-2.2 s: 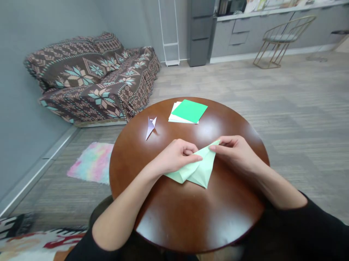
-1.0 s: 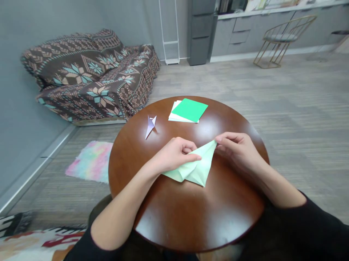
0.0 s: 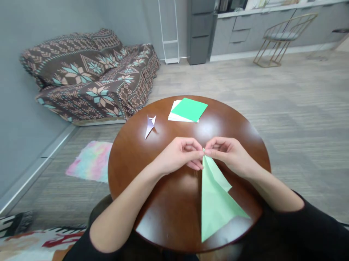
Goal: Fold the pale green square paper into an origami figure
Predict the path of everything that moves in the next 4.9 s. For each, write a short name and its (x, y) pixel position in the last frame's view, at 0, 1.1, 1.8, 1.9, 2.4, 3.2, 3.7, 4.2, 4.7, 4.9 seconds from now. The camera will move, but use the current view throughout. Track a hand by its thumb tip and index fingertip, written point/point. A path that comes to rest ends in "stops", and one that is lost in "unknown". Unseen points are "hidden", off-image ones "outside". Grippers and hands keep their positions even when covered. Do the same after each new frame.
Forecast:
pale green origami paper: (218, 202) (220, 194) (217, 192) (217, 192) (218, 193) (215, 186) (216, 186) (218, 189) (215, 181) (213, 177)
left hand: (211, 154)/(204, 156) (200, 151)/(198, 153) (204, 153)/(200, 154) (207, 154)/(201, 154) (206, 150)/(201, 153) (206, 149)/(200, 151) (205, 148)/(199, 150) (207, 150)/(200, 153) (208, 152)/(202, 154) (206, 149)/(202, 152)
right hand: (204, 154)/(207, 155) (199, 161)/(208, 167) (201, 162)/(211, 167) (200, 162)/(209, 167) (200, 162)/(211, 168) (201, 158)/(210, 166) (201, 160)/(210, 166) (202, 157)/(205, 159) (206, 157)/(209, 162) (205, 158)/(209, 162)

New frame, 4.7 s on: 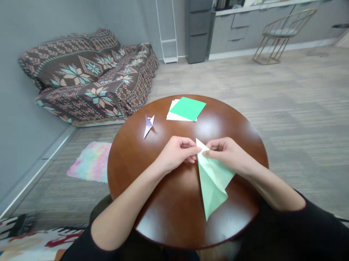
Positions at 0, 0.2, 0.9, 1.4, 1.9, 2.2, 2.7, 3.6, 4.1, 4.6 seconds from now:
pale green origami paper: (213, 179) (210, 176) (211, 178) (207, 172) (206, 176) (208, 181) (208, 180) (210, 181) (211, 183) (209, 175)
left hand: (205, 150)/(200, 153) (204, 147)/(200, 150) (205, 151)/(201, 153) (200, 146)/(195, 148) (199, 144)/(193, 146) (194, 137)/(191, 140) (202, 144)/(196, 147) (201, 143)/(198, 146) (202, 144)/(199, 146) (204, 147)/(199, 149)
right hand: (203, 156)/(207, 160) (203, 156)/(207, 161) (203, 157)/(210, 159) (203, 160)/(205, 161) (202, 160)/(212, 160) (202, 164)/(210, 165) (199, 155)/(203, 157) stops

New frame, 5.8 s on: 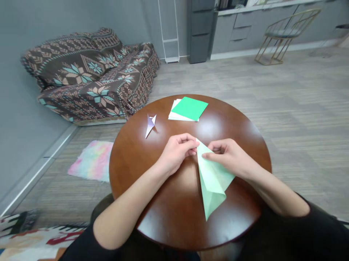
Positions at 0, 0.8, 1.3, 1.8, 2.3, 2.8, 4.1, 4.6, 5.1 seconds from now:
pale green origami paper: (213, 179) (214, 181) (214, 179) (210, 175) (208, 166) (208, 158) (206, 152) (208, 157) (204, 140)
left hand: (201, 144)/(197, 146) (207, 149)/(202, 153) (204, 146)/(199, 151) (202, 144)/(197, 149) (199, 136)/(192, 140) (206, 148)/(200, 153) (195, 140)/(196, 137) (206, 151)/(208, 136) (194, 136)/(201, 132)
right hand: (204, 157)/(210, 162) (203, 155)/(209, 158) (207, 159)/(214, 160) (207, 161)/(209, 162) (208, 155)/(209, 158) (212, 148)/(214, 154) (217, 136)/(223, 142) (216, 144)/(215, 149) (209, 150)/(204, 152)

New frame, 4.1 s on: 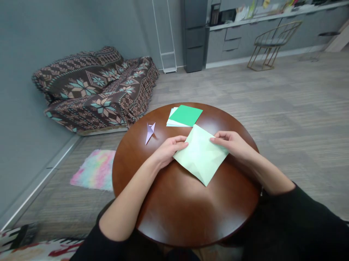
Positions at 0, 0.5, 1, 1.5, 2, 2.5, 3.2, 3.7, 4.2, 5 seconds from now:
pale green origami paper: (201, 154) (202, 159) (198, 144) (194, 148) (197, 151) (195, 153) (196, 155) (197, 157) (200, 158) (202, 161)
left hand: (190, 144)/(192, 142) (200, 154)/(202, 140) (189, 140)/(196, 137) (192, 142)/(195, 139) (196, 145)/(197, 136) (193, 142)/(190, 140) (192, 140)/(191, 141) (185, 134)/(187, 135) (194, 144)/(195, 144) (191, 140)/(190, 143)
right hand: (209, 140)/(216, 144) (208, 147)/(208, 151) (203, 152)/(199, 155) (198, 150)/(202, 154) (201, 148)/(205, 154) (203, 148)/(205, 151) (201, 151)/(206, 160) (202, 152)/(207, 160) (201, 153)/(202, 159) (202, 154)/(203, 160)

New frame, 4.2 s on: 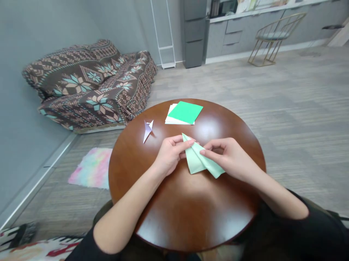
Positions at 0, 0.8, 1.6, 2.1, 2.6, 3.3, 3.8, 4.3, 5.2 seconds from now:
pale green origami paper: (200, 158) (203, 161) (204, 163) (205, 166) (206, 168) stops
right hand: (201, 152)/(202, 159) (202, 154)/(203, 160) (202, 155)/(204, 162) (199, 155)/(204, 164) (201, 157)/(206, 166) (201, 155)/(204, 162) stops

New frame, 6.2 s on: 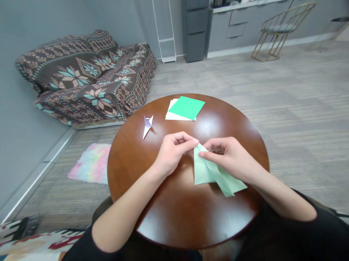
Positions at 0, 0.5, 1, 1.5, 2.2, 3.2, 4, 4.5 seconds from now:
pale green origami paper: (213, 170) (212, 170) (214, 170) (209, 165) (205, 163) (208, 169) (204, 167) (203, 163)
right hand: (199, 156)/(201, 159) (199, 154)/(203, 160) (198, 155)/(201, 158) (201, 149)/(205, 158) (202, 153)/(204, 160) (197, 155)/(203, 158) (199, 157)/(205, 159) (200, 158)/(206, 159)

